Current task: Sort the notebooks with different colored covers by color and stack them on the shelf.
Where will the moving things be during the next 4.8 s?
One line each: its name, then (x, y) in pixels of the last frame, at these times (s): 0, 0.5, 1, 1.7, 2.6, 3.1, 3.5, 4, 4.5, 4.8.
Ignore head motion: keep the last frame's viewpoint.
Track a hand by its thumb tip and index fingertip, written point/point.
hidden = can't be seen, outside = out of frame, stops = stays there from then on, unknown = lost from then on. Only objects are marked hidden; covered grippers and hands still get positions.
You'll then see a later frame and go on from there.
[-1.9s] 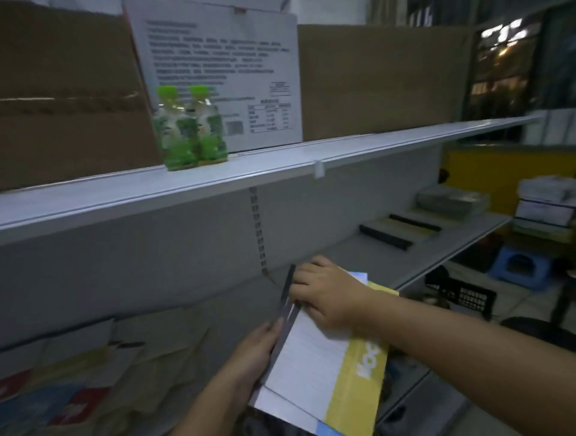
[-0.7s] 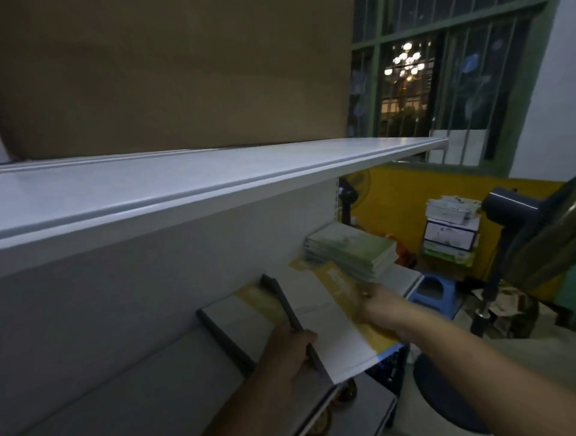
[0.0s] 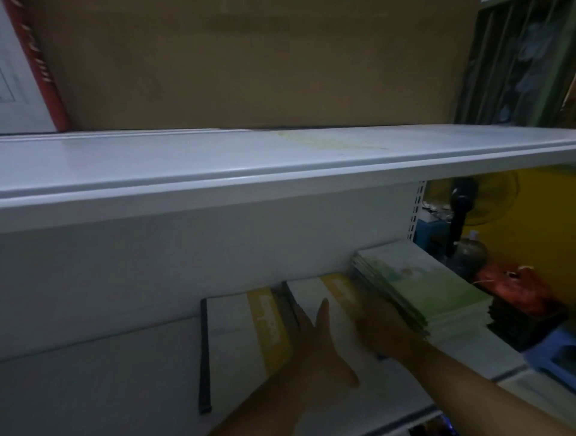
bunch of notebooks with yellow-striped top cover: (328, 313) (329, 310) (326, 301) stops
left hand: (358, 375)/(323, 294) (351, 369)/(321, 304) (124, 310)/(129, 290) unknown
right hand: (361, 316)/(356, 302) (357, 316)/(352, 302) (207, 309)/(215, 282) outside outside unknown

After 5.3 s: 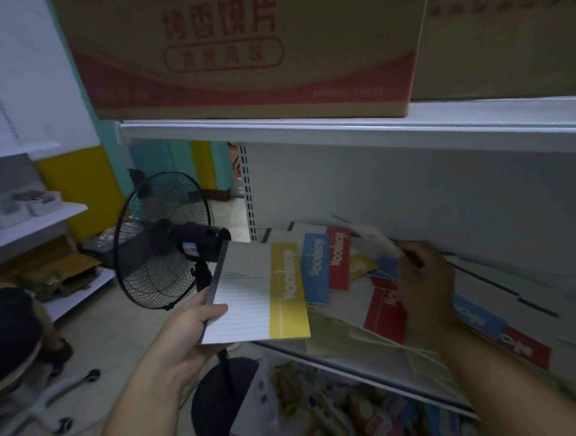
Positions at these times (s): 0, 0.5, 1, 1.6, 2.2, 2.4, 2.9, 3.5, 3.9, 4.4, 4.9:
yellow-striped notebook: (256, 292) (323, 367) outside outside hidden hidden hidden hidden hidden hidden hidden
blue-striped notebook: (369, 238) (333, 295) outside hidden hidden hidden outside hidden hidden hidden hidden
left hand: (230, 307)/(236, 281) (303, 325)/(304, 286) outside unknown
right hand: (404, 254)/(392, 247) (387, 317)/(378, 323) outside unknown

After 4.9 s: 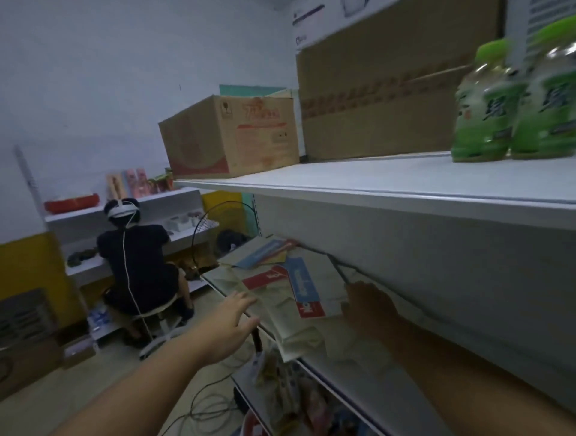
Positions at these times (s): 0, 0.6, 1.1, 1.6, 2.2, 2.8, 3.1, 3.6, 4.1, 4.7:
blue-striped notebook: (315, 277) (324, 271) (308, 265) (300, 254) (290, 273) hidden hidden hidden hidden hidden
red-striped notebook: (320, 308) (320, 308) (320, 308) (328, 294) (321, 281) (229, 257) (212, 250) (200, 255) (215, 286) outside
blue-striped notebook: (252, 252) (252, 252) (252, 252) (252, 252) (252, 252) (252, 252) (252, 252) (245, 237) (239, 265) outside
left hand: (264, 311)/(260, 289) (293, 257)/(296, 233) (274, 246)/(280, 245) (271, 248)/(279, 240) (267, 258)/(275, 248) (210, 257)/(213, 245) (195, 250)/(197, 240) (186, 255)/(188, 246) (231, 260)/(239, 256) (373, 428)/(388, 428)
right hand: (342, 299)/(346, 287) (346, 264)/(346, 257) (338, 255)/(339, 261) (327, 297)/(362, 303) (352, 253)/(347, 245) (277, 248)/(283, 240) (227, 267)/(242, 250) (236, 244)/(244, 238) (199, 280)/(232, 272) outside

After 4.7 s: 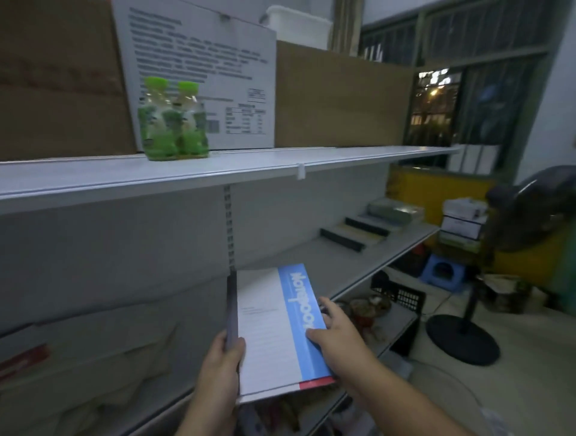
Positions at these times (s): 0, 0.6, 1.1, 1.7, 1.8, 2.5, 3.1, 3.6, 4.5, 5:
red-striped notebook: (297, 387) (376, 288) (395, 242) hidden hidden hidden hidden hidden hidden hidden
blue-striped notebook: (279, 328) (358, 268) (371, 235) (360, 229) (360, 229) (357, 232) hidden hidden hidden hidden
left hand: (243, 342)/(247, 332) (340, 274)/(342, 273) (359, 245)/(361, 240) (349, 235)/(336, 234) (348, 236)/(335, 233) (347, 234)/(335, 231) (164, 352)/(121, 341) outside outside unknown
right hand: (308, 335)/(301, 306) (378, 269)/(368, 257) (382, 234)/(376, 230) (367, 231)/(361, 228) (365, 231)/(358, 226) (360, 227)/(356, 224) (232, 314)/(203, 300) (49, 363)/(20, 354) outside unknown

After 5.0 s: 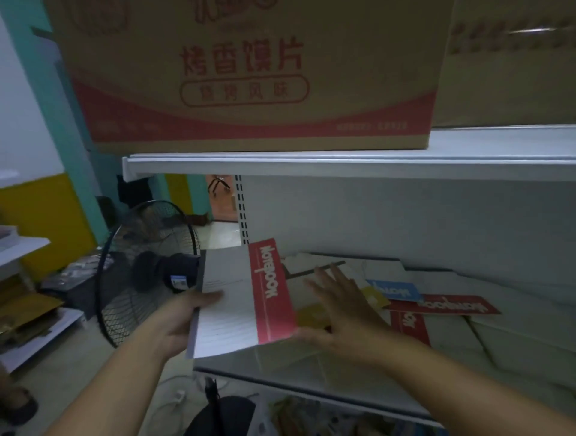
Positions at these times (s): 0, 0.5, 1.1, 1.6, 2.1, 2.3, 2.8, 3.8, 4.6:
red-striped notebook: (243, 297) (196, 319) (265, 378) (263, 379) outside outside outside hidden hidden
yellow-striped notebook: (320, 301) (319, 264) (267, 316) (271, 324) outside outside outside hidden hidden
blue-striped notebook: (387, 281) (387, 281) (354, 278) (361, 273) outside outside outside outside outside
left hand: (228, 299)/(232, 286) (185, 311)/(196, 309) (244, 314)/(253, 297) (257, 325)/(268, 301) outside outside outside outside outside
right hand: (290, 332)/(297, 274) (337, 264)/(316, 263) (340, 292)/(351, 291) (404, 262)/(392, 261) outside outside outside outside outside

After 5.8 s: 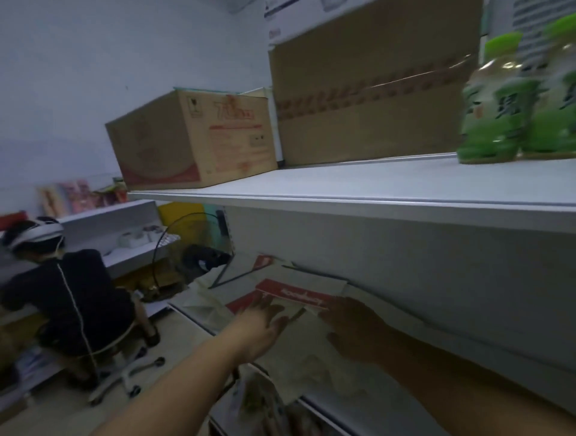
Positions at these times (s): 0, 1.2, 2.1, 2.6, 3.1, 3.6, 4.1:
red-striped notebook: (301, 288) (268, 283) (178, 303) (162, 303) (226, 317) outside hidden
red-striped notebook: (241, 295) (241, 295) (198, 284) (189, 281) (231, 327) hidden hidden
red-striped notebook: (250, 265) (250, 265) (250, 265) (245, 262) (270, 288) outside hidden
left hand: (288, 313)/(286, 299) (204, 263)/(222, 279) (177, 272)/(188, 277) (166, 275)/(174, 266) (234, 272)/(250, 285) outside outside
right hand: (329, 336)/(324, 318) (242, 270)/(233, 269) (184, 293)/(180, 277) (224, 264)/(234, 264) (209, 304)/(220, 301) outside unknown

